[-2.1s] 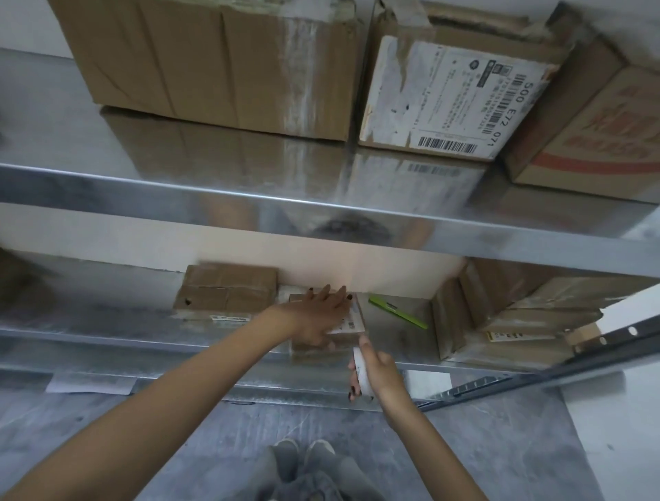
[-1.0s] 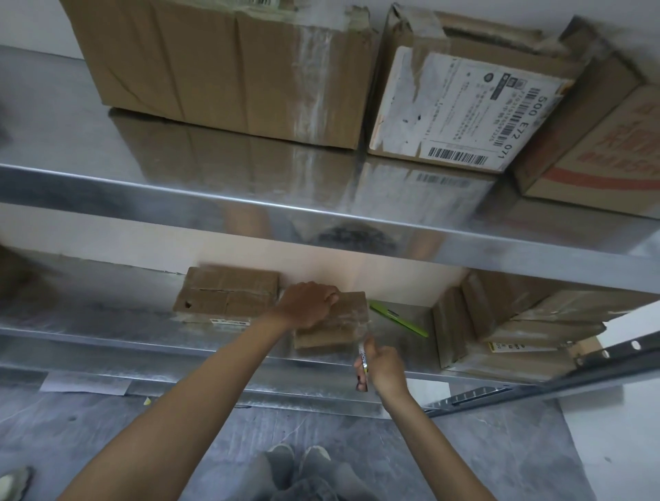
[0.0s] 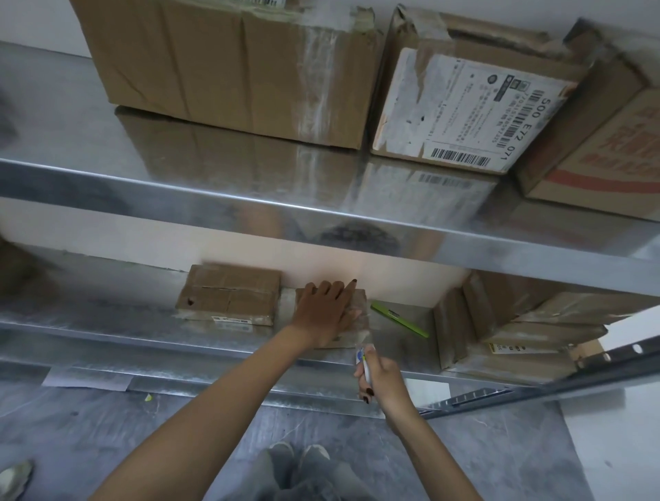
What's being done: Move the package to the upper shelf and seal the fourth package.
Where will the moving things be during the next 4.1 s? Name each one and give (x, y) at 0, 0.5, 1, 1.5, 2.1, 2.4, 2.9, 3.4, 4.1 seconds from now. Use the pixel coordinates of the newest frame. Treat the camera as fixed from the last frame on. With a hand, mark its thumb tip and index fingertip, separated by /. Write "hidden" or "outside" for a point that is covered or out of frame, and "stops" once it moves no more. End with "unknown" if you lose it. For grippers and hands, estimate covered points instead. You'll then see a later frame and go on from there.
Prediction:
roll of clear tape: (367, 372) (362, 375) (359, 372) (352, 365) (354, 377) (352, 384) (358, 383) (362, 365) (358, 378)
green utility knife: (400, 320) (400, 320) (400, 320) (400, 320) (400, 320) (400, 320) (387, 314) (392, 310) (370, 286)
left hand: (356, 310)/(353, 279) (354, 330)/(344, 321) (365, 346)/(353, 339) (364, 346)/(358, 337) (367, 348)/(361, 344) (362, 358)/(361, 355) (365, 359)/(365, 354) (370, 339)/(369, 333) (361, 355)/(365, 351)
right hand: (369, 346)/(358, 378) (361, 343)/(351, 371) (362, 338)/(339, 348) (341, 302)/(338, 278) (334, 310)/(331, 281) (333, 311)/(330, 281) (401, 314)/(397, 310) (396, 319)/(395, 310) (377, 293)/(366, 288)

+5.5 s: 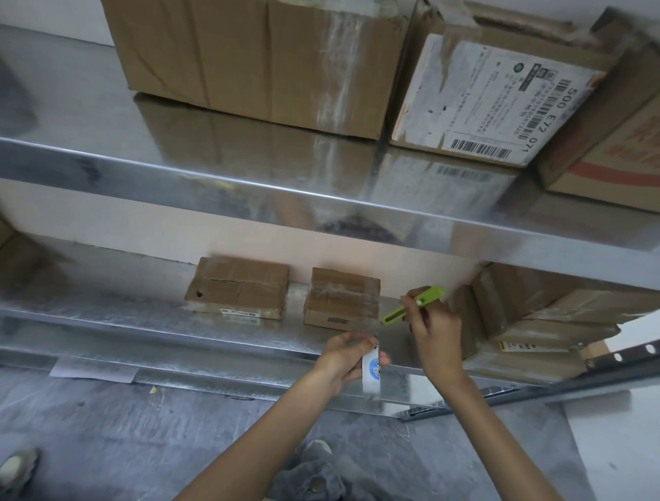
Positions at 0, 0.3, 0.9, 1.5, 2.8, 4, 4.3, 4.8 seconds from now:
roll of clear tape: (371, 369) (371, 370) (371, 368) (352, 365) (361, 354) (343, 279) stops
green utility knife: (411, 306) (401, 317) (403, 325) (370, 308) (392, 310) (410, 315) (419, 318) (419, 318)
left hand: (376, 342)/(376, 341) (376, 342)/(376, 341) (376, 339)/(374, 338) (360, 336)/(363, 339) (375, 328)/(377, 325) (360, 291)/(345, 263) (350, 293)/(337, 258) (358, 291)/(335, 255)
right hand: (406, 299)/(407, 304) (393, 320)/(390, 319) (394, 327)/(395, 331) (372, 313)/(364, 288) (408, 321)/(396, 310) (369, 284)/(365, 287) (363, 284)/(371, 269) (363, 289)/(369, 269)

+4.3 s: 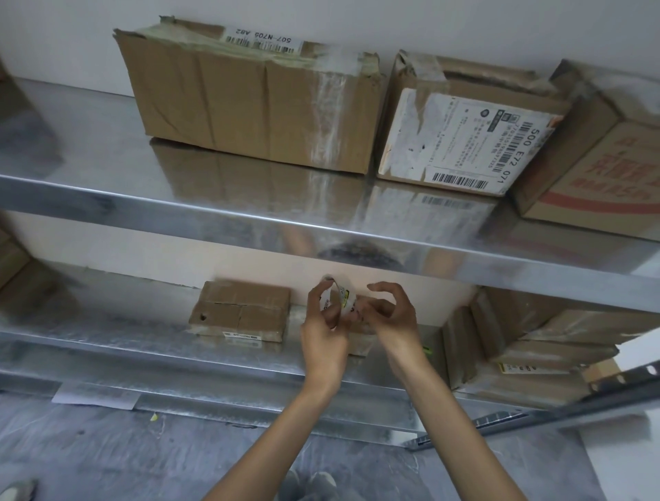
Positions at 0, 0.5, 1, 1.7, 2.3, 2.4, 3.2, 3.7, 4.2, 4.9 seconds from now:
small cardboard box with handwritten shipping label: (351, 334) (351, 334) (351, 334) (345, 321) (343, 320) (342, 320) (341, 319) (338, 324) (339, 329) (336, 337)
roll of clear tape: (339, 299) (340, 299) (381, 321) (417, 343) stops
left hand: (348, 315)/(334, 282) (356, 313)/(333, 279) (354, 307)/(358, 284) (331, 319)/(338, 305) (334, 324)/(337, 313) (333, 326)/(336, 314) (337, 328)/(339, 316) (339, 330)/(338, 307) (333, 342)/(340, 303) (343, 371)/(344, 310)
right hand: (361, 306)/(368, 292) (361, 311)/(366, 291) (383, 322)/(398, 295) (403, 349)/(404, 361) (383, 395)/(366, 347) (394, 398)/(367, 348) (377, 337)/(366, 293) (387, 351)/(370, 326) (368, 368)/(374, 325) (397, 414)/(374, 356)

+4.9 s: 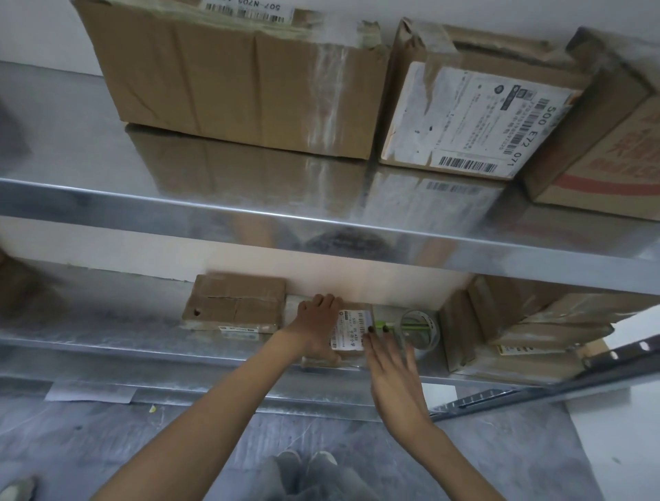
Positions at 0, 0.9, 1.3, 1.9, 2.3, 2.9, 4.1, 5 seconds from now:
small cardboard box with handwritten shipping label: (338, 331) (345, 331) (335, 327) (337, 331) (339, 333) (342, 330) (353, 333) (351, 317)
left hand: (343, 360)/(342, 298) (345, 363)/(342, 303) (339, 336)/(339, 282) (331, 352)/(341, 290) (331, 353)/(340, 291) (351, 349)/(346, 293) (356, 353)/(347, 295) (340, 301)/(324, 307)
right hand: (398, 400)/(374, 344) (363, 357)/(360, 296) (358, 377)/(370, 313) (380, 383)/(369, 334) (367, 341)/(360, 299) (360, 363)/(364, 309) (361, 347)/(364, 297) (364, 327)/(379, 298)

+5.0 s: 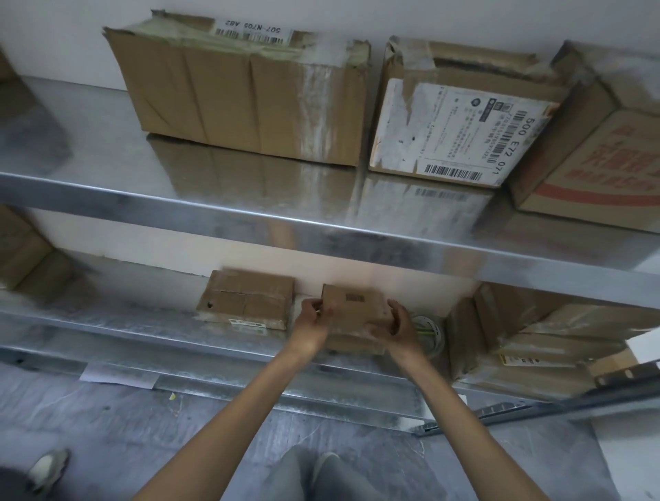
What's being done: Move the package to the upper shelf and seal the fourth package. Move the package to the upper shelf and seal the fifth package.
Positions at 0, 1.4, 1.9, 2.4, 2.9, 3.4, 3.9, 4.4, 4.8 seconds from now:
small cardboard box with handwritten shipping label: (354, 318) (232, 258) outside outside outside outside stops
small flat cardboard box with a hole: (247, 299) (247, 299) (247, 299) (247, 299) (247, 299) (247, 299) (247, 299) (277, 296) (334, 326)
left hand: (342, 302)/(329, 307) (9, 153)/(57, 62) unknown
right hand: (366, 329)/(383, 301) (526, 284)/(371, 272) unknown

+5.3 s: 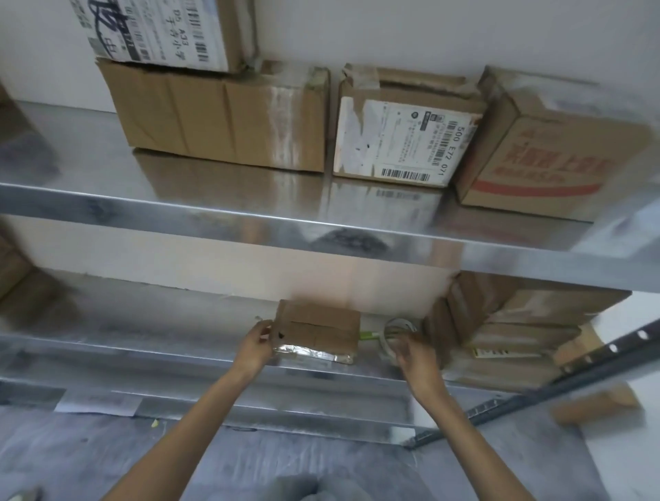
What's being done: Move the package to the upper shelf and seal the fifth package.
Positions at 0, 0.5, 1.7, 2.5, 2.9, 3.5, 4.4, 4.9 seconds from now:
roll of clear tape: (400, 339) (402, 328) (307, 312) (299, 312) (297, 315) (288, 329) (279, 380) (279, 379)
left hand: (278, 334)/(279, 328) (284, 338)/(288, 330) (309, 279)/(310, 277) (304, 272)/(304, 274) (302, 268)/(302, 269) (293, 277)/(297, 276) (295, 298)/(298, 294) (298, 298)/(300, 295)
right hand: (400, 352)/(394, 348) (405, 333)/(405, 334) (299, 311)/(290, 322) (285, 315)/(278, 316) (282, 322)/(278, 320) (273, 335)/(263, 340) (276, 348)/(258, 383) (278, 349)/(261, 377)

